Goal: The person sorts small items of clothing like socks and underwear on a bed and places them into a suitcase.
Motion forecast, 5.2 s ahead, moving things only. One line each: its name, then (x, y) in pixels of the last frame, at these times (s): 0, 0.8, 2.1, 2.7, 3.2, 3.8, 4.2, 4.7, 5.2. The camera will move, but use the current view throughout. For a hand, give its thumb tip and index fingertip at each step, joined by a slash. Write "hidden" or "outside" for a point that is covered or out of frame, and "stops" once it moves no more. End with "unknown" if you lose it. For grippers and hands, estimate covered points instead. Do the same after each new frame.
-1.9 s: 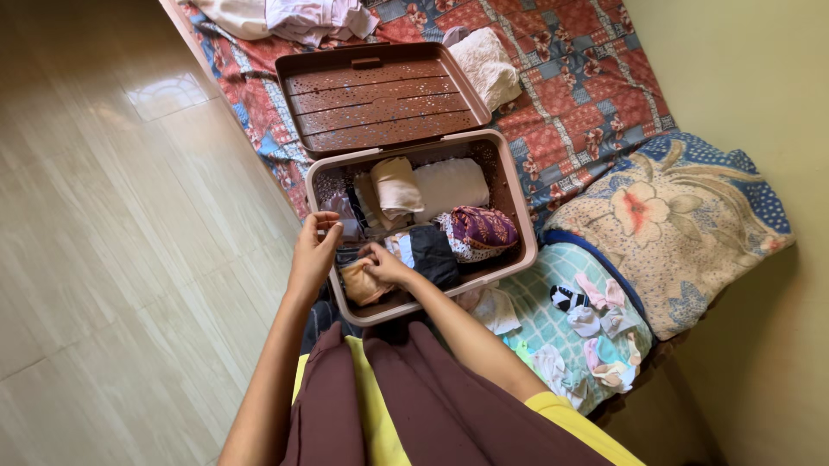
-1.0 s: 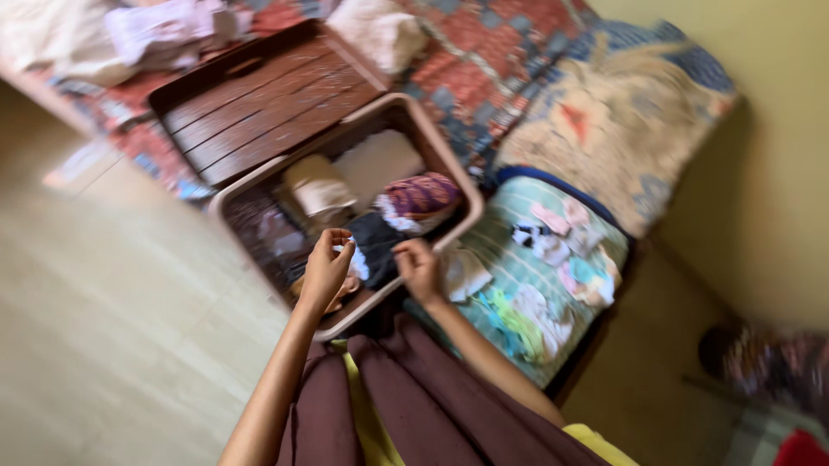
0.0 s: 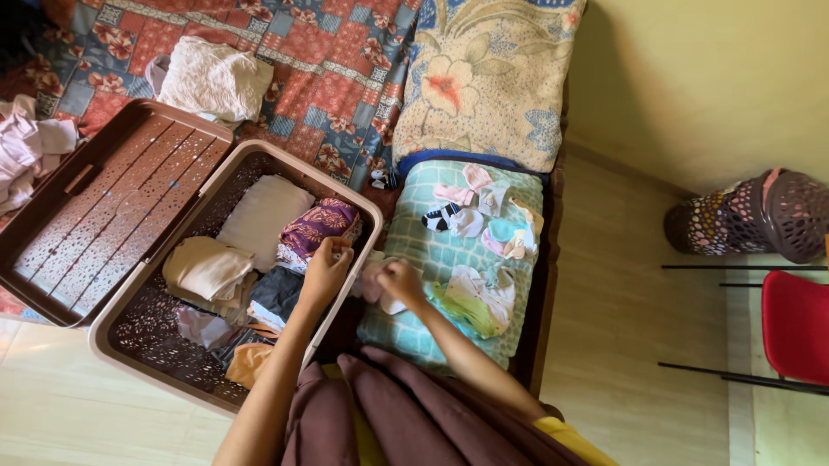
white baby cap: (391, 300) (398, 274) (508, 236) (522, 233) (515, 223) (505, 203) (504, 203) (509, 203) (449, 270)
pink baby sock: (369, 282) (485, 246) (490, 251) stops
left hand: (349, 249)/(345, 244) (402, 307)/(393, 288) (507, 249)/(509, 223) (508, 226)/(494, 222) (500, 197)/(486, 182) (490, 177)/(482, 172) (487, 176)/(477, 168) (486, 174)/(482, 167) (426, 293)/(423, 293)
right hand: (383, 275)/(383, 275) (479, 256)/(492, 245) (519, 233)/(521, 226) (537, 219)/(536, 212) (544, 204)/(540, 202) (510, 217)/(513, 208) (511, 214)/(520, 205) (533, 200)/(539, 194) (477, 306)/(473, 299)

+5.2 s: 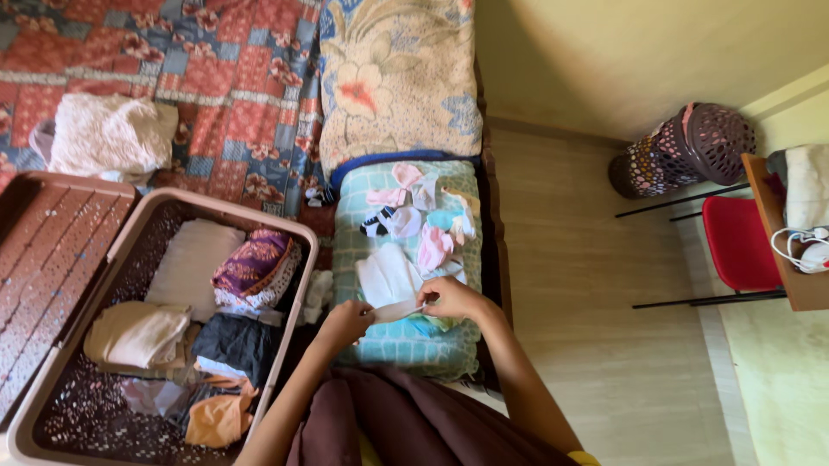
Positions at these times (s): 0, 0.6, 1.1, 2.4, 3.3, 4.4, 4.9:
white baby cap: (390, 281) (373, 280) (374, 265) (403, 256) stops
white printed baby garment: (447, 274) (447, 274) (447, 274) (447, 274) (429, 274) (458, 252) (457, 248)
left hand: (373, 309)/(372, 309) (354, 283)/(352, 290) (365, 280)/(364, 282) (353, 279)/(343, 265) (410, 289)/(391, 277) (438, 235)/(435, 234) (444, 240)/(447, 244)
right hand: (425, 311)/(419, 305) (393, 265)/(403, 248) (389, 270)/(401, 263) (416, 257)/(424, 246) (432, 285)/(438, 270) (462, 263)/(468, 248) (462, 248)/(460, 223)

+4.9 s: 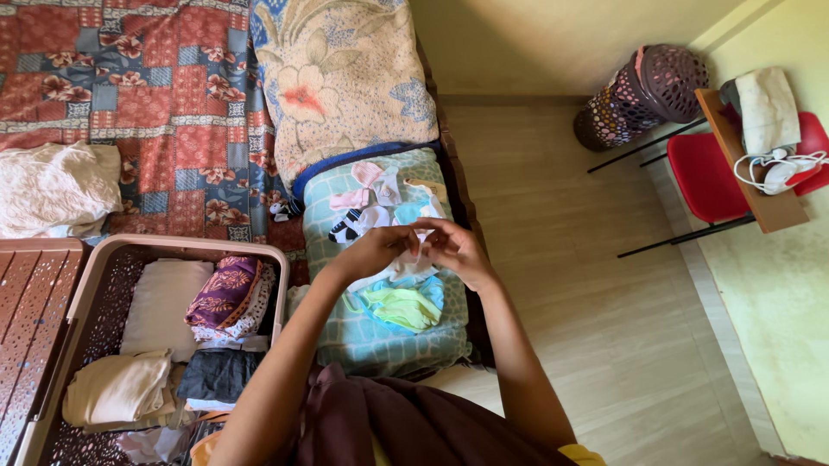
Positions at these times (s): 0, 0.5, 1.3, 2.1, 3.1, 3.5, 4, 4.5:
white printed baby garment: (412, 259) (394, 236) (378, 198) (390, 198) (393, 228) (358, 286) (371, 294) (371, 294)
light green baby cap: (402, 307) (402, 307) (402, 307) (402, 307) (402, 307) (402, 307) (403, 308) (410, 262)
left hand: (407, 244)/(412, 248) (401, 243)/(403, 239) (386, 225)/(379, 204) (374, 206)/(384, 198) (382, 243)/(371, 226) (356, 285)/(349, 283) (356, 282)/(340, 272) (422, 292)/(390, 249)
right hand: (426, 250)/(421, 224) (421, 238)/(418, 233) (400, 231)/(404, 214) (403, 219)/(397, 199) (405, 247)/(409, 236) (377, 307)/(376, 280) (409, 298)/(411, 296) (419, 239)/(413, 238)

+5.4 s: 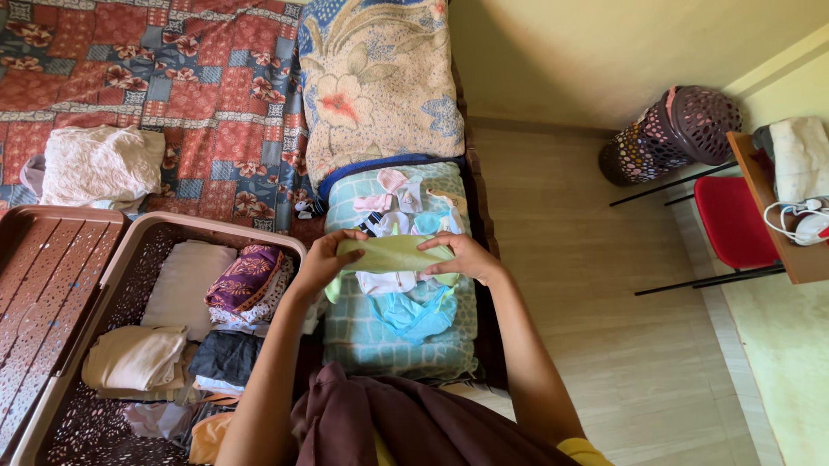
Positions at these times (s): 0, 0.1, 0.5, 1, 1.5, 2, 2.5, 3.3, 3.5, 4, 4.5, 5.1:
light green baby cap: (391, 254) (393, 250) (396, 221) (388, 237) (384, 248) (384, 236) (367, 246) (285, 316) (218, 386) outside outside (207, 443)
left hand: (362, 251)/(364, 239) (363, 259)/(366, 238) (361, 233)/(361, 220) (341, 221)/(347, 213) (401, 244)/(402, 231) (393, 242)/(388, 226) (380, 229)/(386, 223) (315, 292)/(328, 281) (287, 345)/(295, 329) outside (248, 443)/(245, 442) (247, 422)/(238, 414)
right hand: (429, 272)/(419, 249) (429, 272)/(419, 246) (438, 239)/(433, 226) (432, 264)/(422, 258) (417, 248)/(414, 240) (423, 227)/(421, 223) (393, 238)/(388, 220) (327, 287)/(324, 286) (278, 334)/(270, 324) (217, 448)/(217, 429) (219, 410)/(211, 396) (377, 306)/(376, 300)

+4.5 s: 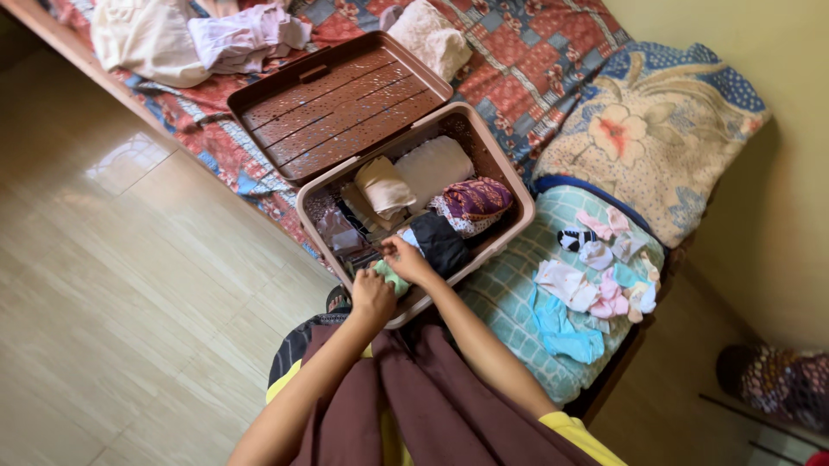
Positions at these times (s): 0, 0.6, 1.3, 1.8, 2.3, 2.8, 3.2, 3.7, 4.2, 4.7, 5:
light blue baby cap: (565, 329) (565, 329) (571, 311) (623, 300) (600, 270) (619, 248) (613, 238) (642, 236) (648, 248) (634, 245) (577, 256)
left hand: (385, 298)/(380, 295) (387, 283)/(380, 272) (570, 331)/(532, 337) (634, 288)/(642, 236) (639, 254)/(633, 264) (605, 228)/(616, 226) (607, 228)/(614, 220) (631, 223)/(629, 213) (639, 259)/(651, 238) (623, 266)/(635, 220) (564, 276)/(562, 257)
right hand: (382, 259)/(383, 245) (540, 297)/(541, 292) (598, 312)/(588, 302) (648, 286)/(626, 279) (648, 287)/(628, 292) (656, 271)/(655, 251) (653, 252)/(669, 227) (663, 245)/(677, 235) (657, 233)/(651, 241) (644, 240)/(656, 232) (590, 250)/(594, 224)

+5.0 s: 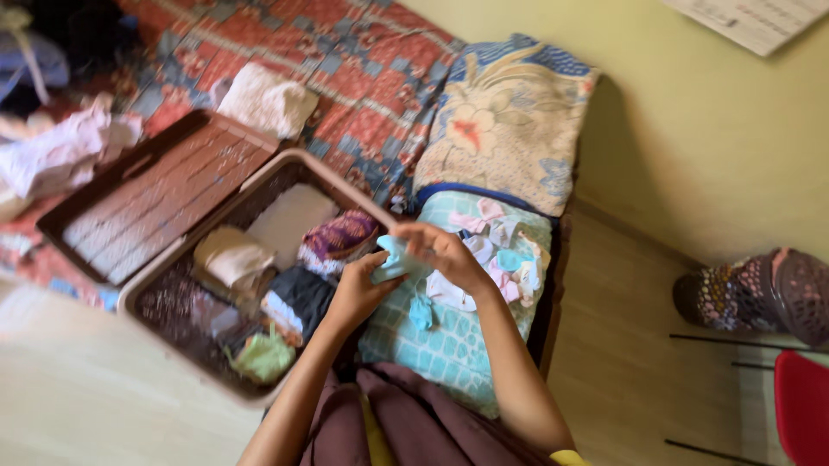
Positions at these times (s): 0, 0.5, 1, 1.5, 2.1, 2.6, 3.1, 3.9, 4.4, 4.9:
light blue baby cap: (396, 258) (263, 318) (255, 342) (270, 354) stops
cream baby cap: (396, 271) (396, 271) (396, 271) (396, 271) (396, 271) (431, 256) (510, 242) (530, 248) (511, 315) (401, 341)
left hand: (402, 280)/(397, 262) (239, 328)/(211, 325) (175, 341)/(169, 341) (272, 314)/(270, 305) (374, 317)/(378, 299) (387, 306)/(391, 281) (416, 242)/(420, 225) (420, 280)/(414, 267) (427, 288)/(414, 267) (323, 301)/(327, 288)
right hand: (408, 248)/(405, 223) (280, 304)/(274, 304) (264, 352)/(265, 333) (315, 313)/(305, 304) (444, 309)/(441, 304) (432, 303)/(425, 299) (439, 268)/(453, 247) (471, 253)/(476, 239) (444, 252)/(429, 237) (411, 264)/(399, 256)

